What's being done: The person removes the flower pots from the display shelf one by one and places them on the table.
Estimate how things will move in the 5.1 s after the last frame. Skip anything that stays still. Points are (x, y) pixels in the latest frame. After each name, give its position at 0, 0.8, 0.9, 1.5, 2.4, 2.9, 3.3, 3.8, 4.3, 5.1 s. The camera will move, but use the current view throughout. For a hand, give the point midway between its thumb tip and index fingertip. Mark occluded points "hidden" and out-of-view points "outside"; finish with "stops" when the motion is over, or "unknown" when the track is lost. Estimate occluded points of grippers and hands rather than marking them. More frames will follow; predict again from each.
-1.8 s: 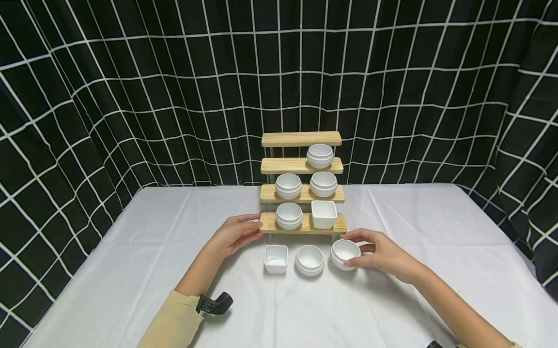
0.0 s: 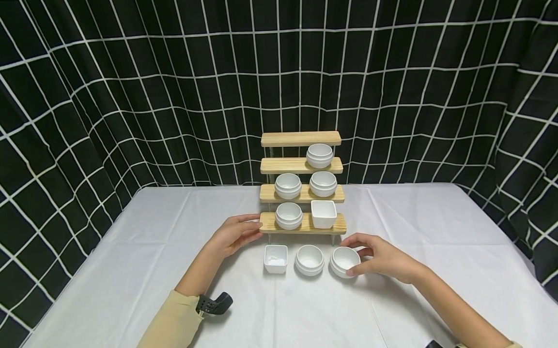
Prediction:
right hand: (349, 252) (352, 247) (353, 246) (357, 240) (362, 230) (364, 226) (365, 224) (362, 219) (359, 210) (354, 191)

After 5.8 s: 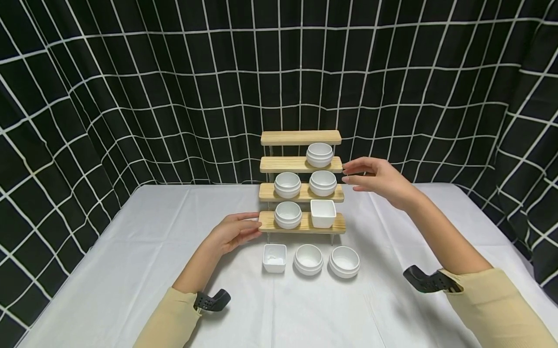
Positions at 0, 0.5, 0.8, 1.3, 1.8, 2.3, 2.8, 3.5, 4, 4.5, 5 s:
right hand: (349, 174) (349, 166) (346, 160) (343, 154) (338, 152) (333, 153) (328, 153) (327, 153) (328, 153) (333, 154) (335, 155)

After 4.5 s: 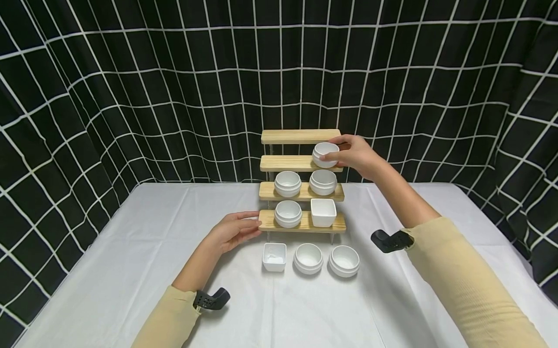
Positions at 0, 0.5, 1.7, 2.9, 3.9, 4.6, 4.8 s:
round white ceramic flower pot: (326, 155) (327, 157) (335, 159) (348, 170) (357, 187) (364, 201) (365, 205)
right hand: (333, 153) (335, 154) (341, 157) (352, 167) (362, 183) (367, 195) (368, 198)

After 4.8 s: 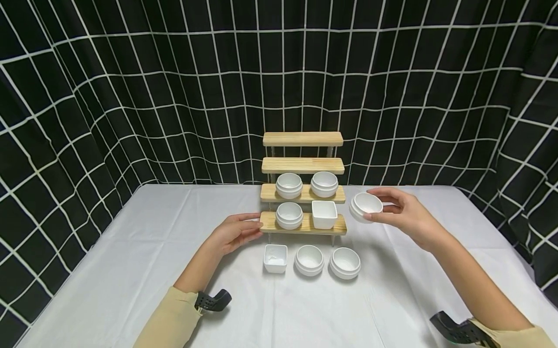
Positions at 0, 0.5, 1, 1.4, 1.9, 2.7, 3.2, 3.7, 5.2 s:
round white ceramic flower pot: (366, 207) (369, 214) (374, 223) (377, 230) (380, 237) (382, 247) (382, 253) (382, 259) (381, 263)
right hand: (370, 200) (373, 207) (378, 215) (380, 222) (384, 229) (385, 237) (385, 242) (385, 248) (385, 250)

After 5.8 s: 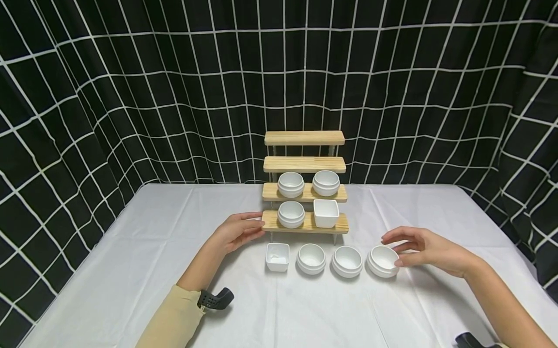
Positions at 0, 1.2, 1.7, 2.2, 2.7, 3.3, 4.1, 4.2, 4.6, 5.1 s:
right hand: (391, 243) (392, 228) (390, 226) (385, 220) (377, 212) (369, 206) (357, 193) (355, 191) (344, 186) (333, 179)

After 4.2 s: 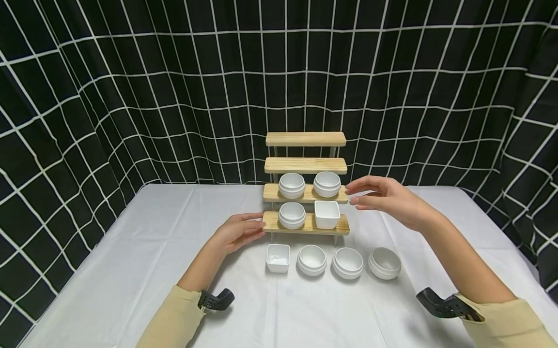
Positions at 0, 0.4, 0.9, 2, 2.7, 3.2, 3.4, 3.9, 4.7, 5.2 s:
right hand: (356, 192) (345, 187) (334, 180) (312, 177) (305, 177) (303, 179) (303, 179) (300, 179) stops

